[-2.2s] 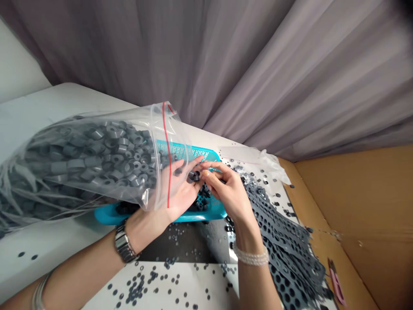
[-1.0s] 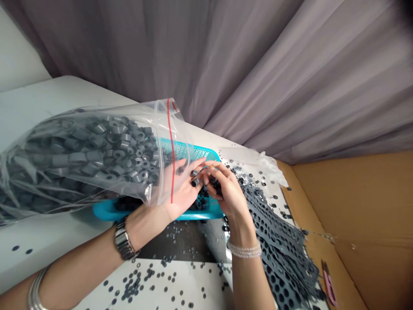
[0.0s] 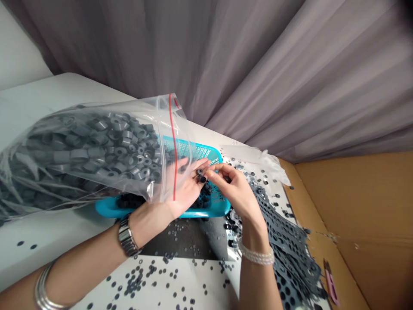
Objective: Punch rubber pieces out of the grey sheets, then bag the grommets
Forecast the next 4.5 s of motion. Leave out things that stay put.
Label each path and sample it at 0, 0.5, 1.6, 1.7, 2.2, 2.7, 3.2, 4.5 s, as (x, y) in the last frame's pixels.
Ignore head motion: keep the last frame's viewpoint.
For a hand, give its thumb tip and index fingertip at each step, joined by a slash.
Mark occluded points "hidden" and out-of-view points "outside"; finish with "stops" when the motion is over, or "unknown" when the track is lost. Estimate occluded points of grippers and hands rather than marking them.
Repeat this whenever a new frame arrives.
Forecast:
small handful of grey rubber grommets: (200, 176) (197, 174) (198, 176) (197, 176) (204, 175) (211, 173) (206, 175) (192, 175)
left hand: (187, 161)/(196, 153) (187, 161)/(197, 153) (192, 162)/(205, 160) (192, 162)/(206, 160) (193, 159)/(209, 159) (192, 159)/(208, 159) (194, 162)/(209, 162) (203, 164)/(218, 165)
right hand: (207, 172)/(207, 173) (215, 166)/(218, 176) (241, 140)/(220, 131) (226, 155)/(216, 150) (201, 179)/(196, 176) (222, 169)/(224, 172) (235, 167)/(232, 169) (216, 179)/(212, 174)

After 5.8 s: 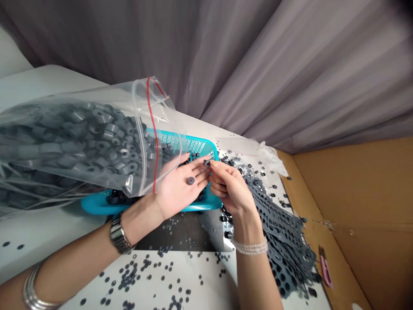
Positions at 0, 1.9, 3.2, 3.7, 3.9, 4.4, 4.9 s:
left hand: (192, 155)/(208, 154) (201, 183)/(201, 190) (183, 161)/(188, 158) (188, 162)/(195, 155) (189, 162)/(199, 155) (186, 161)/(194, 155) (187, 163)/(198, 157)
right hand: (211, 163)/(213, 173) (190, 161)/(191, 149) (193, 188)/(183, 160) (213, 161)/(207, 157) (211, 163)/(205, 160) (214, 163)/(214, 159) (215, 160)/(216, 158)

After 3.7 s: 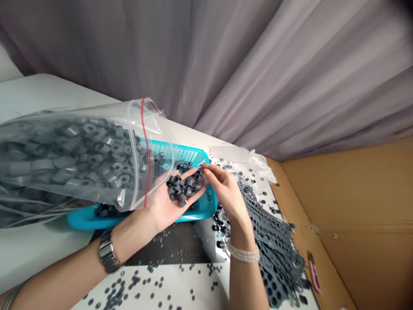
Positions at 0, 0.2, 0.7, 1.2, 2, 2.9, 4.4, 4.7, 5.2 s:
left hand: (180, 172)/(187, 166) (182, 172)/(191, 165) (179, 171)/(187, 165) (180, 173)/(190, 167) (184, 172)/(193, 167) (187, 174)/(196, 168) (182, 174)/(183, 168) (182, 174)/(191, 165) (182, 174)/(182, 172)
right hand: (205, 171)/(199, 167) (203, 173)/(197, 170) (206, 173)/(206, 169) (207, 170)/(207, 169) (207, 172)/(203, 172) (221, 165)/(215, 176) (202, 173)/(198, 182) (208, 171)/(211, 182) (203, 172)/(201, 172)

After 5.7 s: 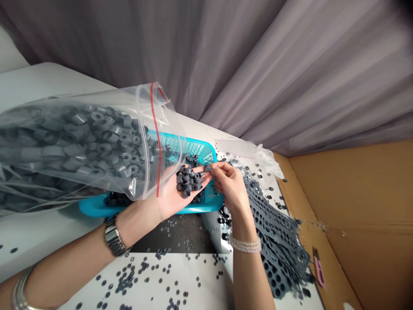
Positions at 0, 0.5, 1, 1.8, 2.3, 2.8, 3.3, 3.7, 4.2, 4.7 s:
large handful of grey rubber grommets: (188, 180) (188, 181) (187, 177) (182, 172) (183, 174) (184, 173) (185, 173) (184, 174) (184, 176) (184, 178)
left hand: (191, 167)/(193, 163) (191, 168)/(202, 161) (189, 161)/(200, 156) (178, 156)/(188, 143) (179, 158)/(188, 142) (178, 156)/(191, 146) (182, 155)/(196, 148) (183, 156)/(197, 151) unknown
right hand: (213, 163)/(213, 170) (213, 162)/(211, 169) (237, 160)/(229, 162) (196, 174)/(196, 173) (198, 173)/(200, 172) (229, 170)/(220, 167) (202, 170)/(200, 163) (233, 161)/(227, 161) (211, 103)/(187, 94) (238, 96)/(203, 79)

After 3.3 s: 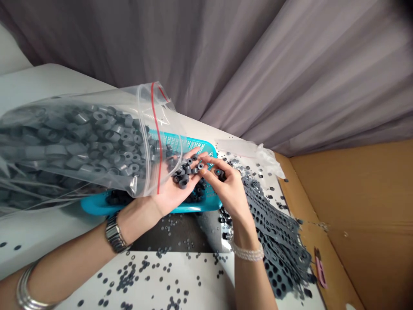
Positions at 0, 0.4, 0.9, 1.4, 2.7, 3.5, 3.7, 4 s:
right hand: (202, 169)/(201, 162) (234, 160)/(227, 160) (211, 102)/(188, 93) (238, 95)/(204, 78) (213, 169)/(208, 176) (219, 166)/(217, 172) (207, 173)/(203, 169) (204, 174)/(201, 174)

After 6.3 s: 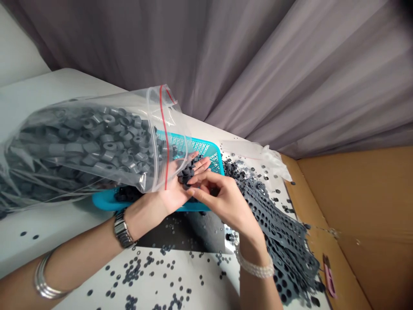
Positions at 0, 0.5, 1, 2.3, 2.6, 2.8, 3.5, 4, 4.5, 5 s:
large handful of grey rubber grommets: (188, 172) (188, 171) (190, 173) (191, 175) stops
left hand: (189, 159)/(198, 152) (187, 160)/(198, 153) (190, 162)/(200, 152) (192, 162)/(203, 153) (193, 166)/(201, 162) (190, 166)/(195, 161) (194, 159)/(203, 154) (200, 162)/(203, 159) (199, 160)/(211, 154) (200, 162)/(213, 157)
right hand: (191, 188)/(190, 186) (223, 163)/(226, 172) (217, 163)/(220, 170) (206, 173)/(203, 170) (239, 161)/(236, 159) (238, 143)/(231, 138) (210, 167)/(206, 163) (212, 176)/(206, 166) (217, 171)/(215, 159) (227, 162)/(222, 156)

